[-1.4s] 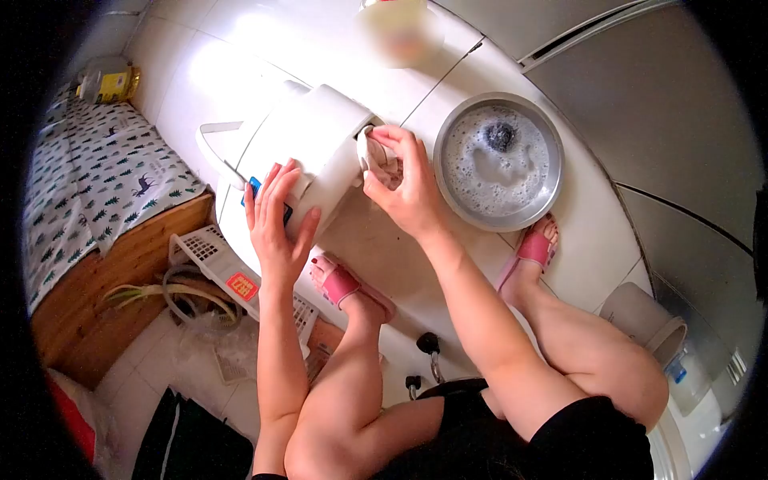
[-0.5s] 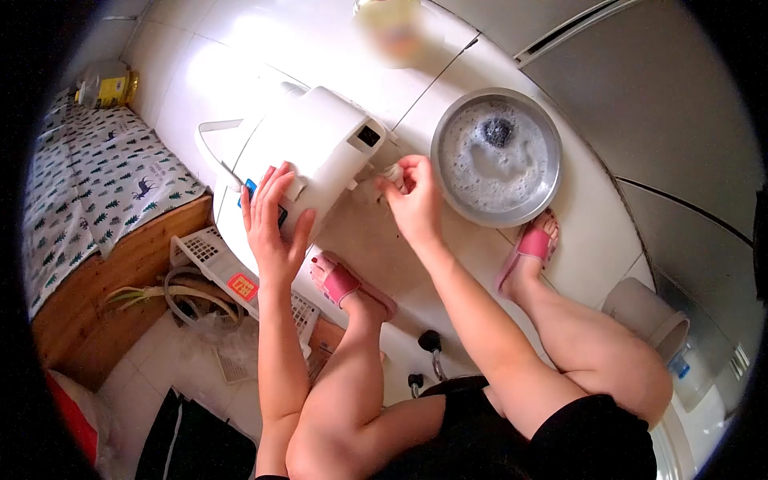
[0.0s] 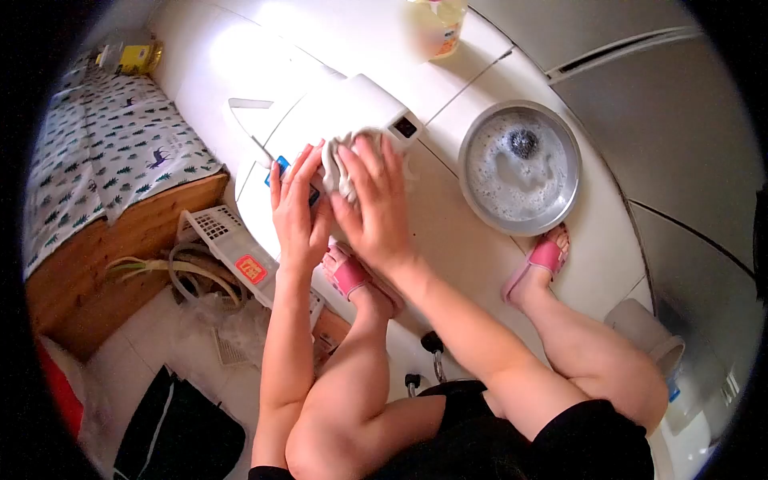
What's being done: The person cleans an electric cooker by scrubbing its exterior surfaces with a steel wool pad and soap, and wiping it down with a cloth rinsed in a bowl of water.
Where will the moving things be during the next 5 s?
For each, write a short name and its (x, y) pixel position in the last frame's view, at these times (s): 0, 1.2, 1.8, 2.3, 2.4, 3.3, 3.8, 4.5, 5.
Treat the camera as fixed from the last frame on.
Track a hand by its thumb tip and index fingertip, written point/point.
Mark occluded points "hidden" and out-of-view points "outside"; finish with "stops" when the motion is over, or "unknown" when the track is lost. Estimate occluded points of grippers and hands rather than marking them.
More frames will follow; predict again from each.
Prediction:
white and green rice cooker: (326, 150) (290, 189) (290, 190) (283, 189) (288, 186) (292, 180) (291, 177) (312, 185) (309, 183)
white cloth: (348, 164) (282, 140) (266, 217) (266, 232) (282, 237) (286, 216) (273, 225) (287, 133) (296, 180)
left hand: (324, 194)/(321, 151) (288, 210)/(229, 197) (277, 222)/(231, 196) (215, 235)/(227, 198) (218, 232)/(231, 195) (221, 234)/(229, 203) (237, 229)/(236, 195) (312, 214)/(252, 193) (305, 209)/(249, 190)
right hand: (334, 199)/(347, 148) (258, 154)/(235, 132) (282, 240)/(254, 206) (264, 267)/(234, 232) (282, 277)/(247, 244) (263, 251)/(246, 229) (260, 239)/(237, 221) (294, 143)/(296, 122) (301, 213)/(301, 163)

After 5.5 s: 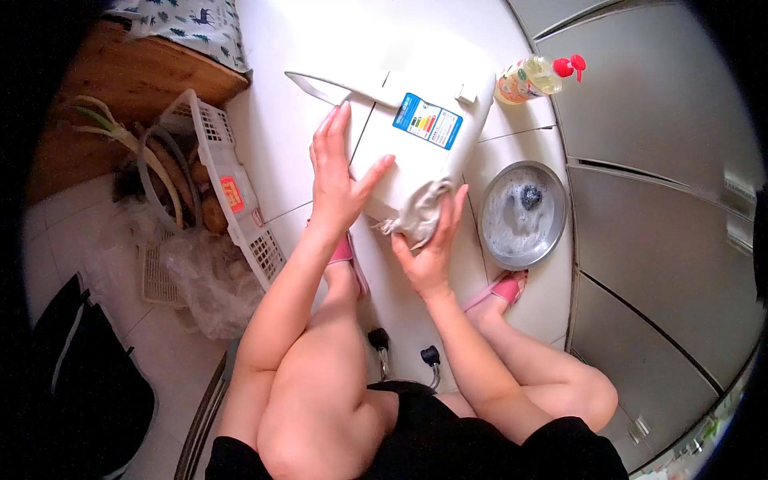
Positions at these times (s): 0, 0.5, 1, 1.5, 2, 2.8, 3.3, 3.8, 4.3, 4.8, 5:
white and green rice cooker: (418, 138) (412, 120) (413, 112) (393, 113) (381, 99) (397, 89) stops
white cloth: (419, 214) (457, 189) (465, 188) (457, 192) (475, 134) (465, 153) (380, 196) (306, 138) (387, 240) (487, 279) (532, 256)
left hand: (384, 153)/(347, 107) (329, 123)/(334, 121) (337, 114)/(365, 117) (315, 107)/(334, 115) (339, 117)/(302, 126) (344, 104)/(314, 110) (304, 169)/(291, 158) (286, 170)/(277, 161) (303, 166)/(294, 154) (389, 192)/(394, 176) (422, 195)/(428, 183)
right hand: (396, 233)/(448, 191) (433, 208)/(479, 163) (448, 189)/(483, 158) (450, 186)/(446, 175) (483, 130)/(460, 119) (438, 155)/(470, 128) (361, 203)/(382, 174) (307, 159)/(296, 131) (400, 254)/(375, 245) (494, 273)/(477, 263) (552, 252)/(540, 231)

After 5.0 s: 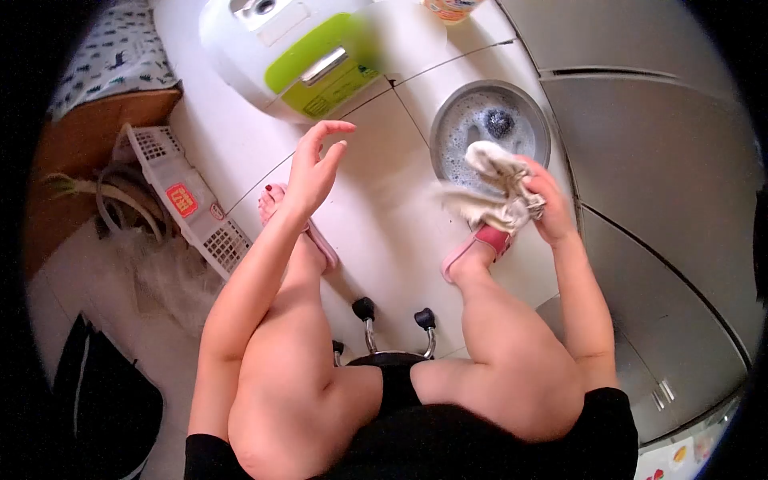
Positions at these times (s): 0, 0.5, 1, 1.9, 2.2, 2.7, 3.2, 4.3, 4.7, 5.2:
white cloth: (498, 190) (480, 162) stops
steel wool pad: (498, 122) (498, 122) (482, 116) (553, 147) (560, 145) (524, 142) (598, 154) (503, 160) (493, 156) (334, 129)
left hand: (340, 146)/(348, 131) (431, 159)/(443, 149) (475, 156)/(484, 140) (461, 164)/(475, 143) (410, 79)/(432, 51) (357, 9)/outside (458, 142)/(481, 113) (415, 179)/(444, 156) (336, 158)/(352, 138) (205, 138)/(207, 114)
right hand: (525, 182)/(507, 158) (505, 170)/(506, 146) (477, 148)/(475, 113) (544, 163)/(560, 122) (549, 159)/(567, 121) (515, 143)/(531, 125) (598, 164)/(604, 129) (508, 163)/(521, 141) (502, 160)/(507, 139) (330, 110)/(324, 105)

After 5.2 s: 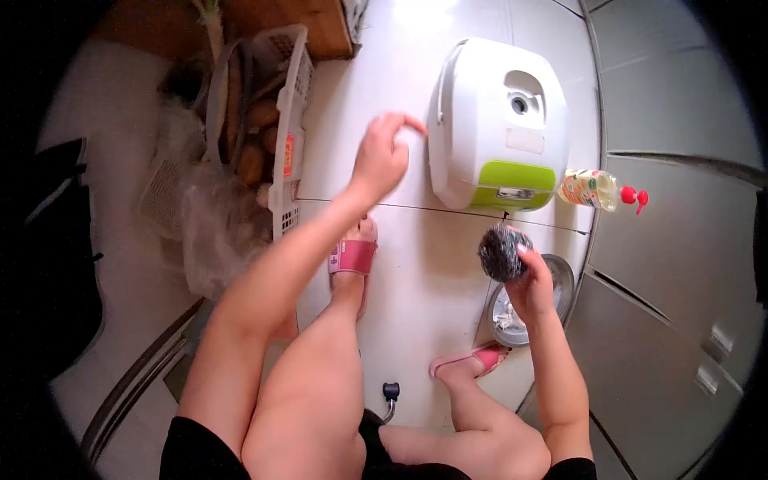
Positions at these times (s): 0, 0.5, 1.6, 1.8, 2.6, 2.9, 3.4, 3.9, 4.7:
white and green rice cooker: (497, 126) (498, 125) (489, 155) stops
steel wool pad: (504, 252) (500, 211) (579, 156) (572, 216) (555, 305) (604, 264) (624, 222) (629, 223) (561, 253)
left hand: (395, 146)/(418, 134) (489, 55)/(489, 38) (455, 282)/(441, 211) (452, 262)/(462, 229) (570, 235)/(582, 231) (633, 197)/(634, 184) (649, 200)/(645, 195) (648, 199)/(644, 195) (483, 92)/(462, 75)
right hand: (521, 246)/(507, 228) (520, 202)/(501, 193) (580, 143)/(570, 139) (587, 209)/(573, 184) (550, 303)/(561, 293) (612, 266)/(607, 253) (634, 223)/(634, 210) (639, 226)/(637, 212) (571, 254)/(565, 237)

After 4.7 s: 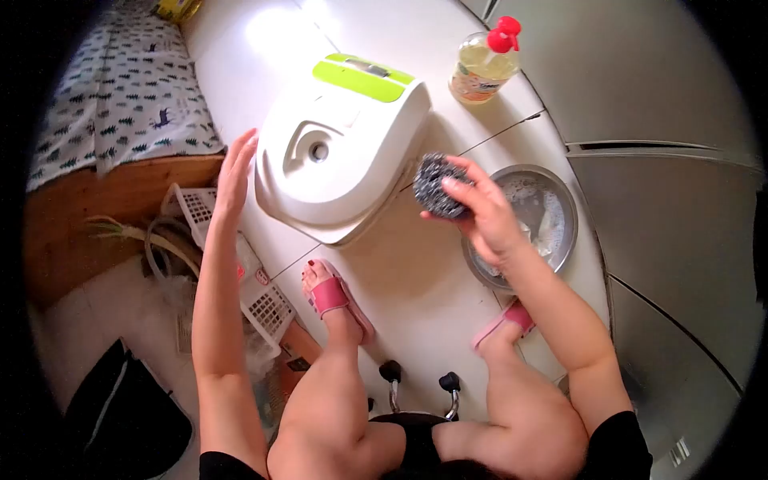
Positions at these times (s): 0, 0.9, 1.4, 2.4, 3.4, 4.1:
white and green rice cooker: (340, 146) (355, 169) stops
steel wool pad: (442, 186) (435, 111) (436, 185) (421, 118) (423, 176) hidden
left hand: (252, 135)/(254, 125) (372, 291)/(361, 250) (388, 160)/(385, 114) stops
right hand: (449, 179)/(440, 162) (427, 103)/(426, 91) (428, 198)/(440, 167) (415, 115)/(427, 108) (420, 178)/(428, 163) (422, 173)/(430, 162)

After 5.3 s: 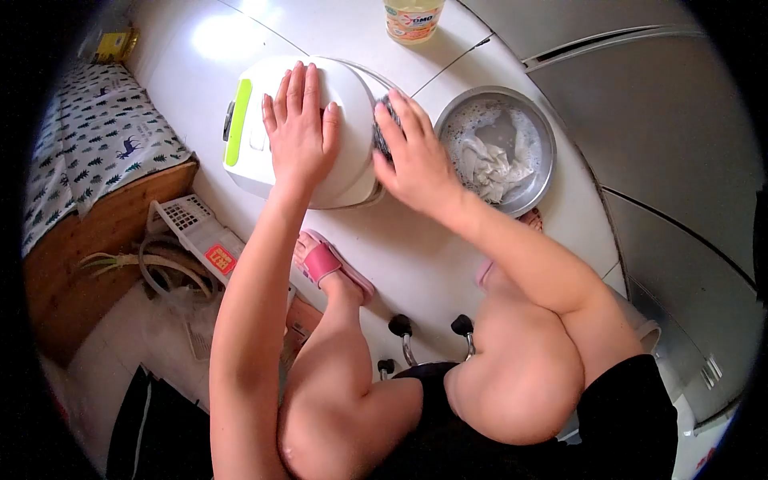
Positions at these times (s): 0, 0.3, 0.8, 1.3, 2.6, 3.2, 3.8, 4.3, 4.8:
white and green rice cooker: (310, 132) (310, 132) (310, 132) (310, 132) (312, 153) (301, 155) stops
steel wool pad: (385, 125) (390, 128) (364, 69) hidden (371, 101) (356, 98) (372, 153) (362, 121) (328, 84)
right hand: (383, 149)/(379, 108) (399, 150)/(384, 112) (380, 76)/(348, 60) (402, 183)/(381, 142) (368, 148)/(353, 73) (350, 109)/(350, 83) (382, 166)/(368, 148) (366, 129)/(360, 111) (332, 85)/(324, 70)

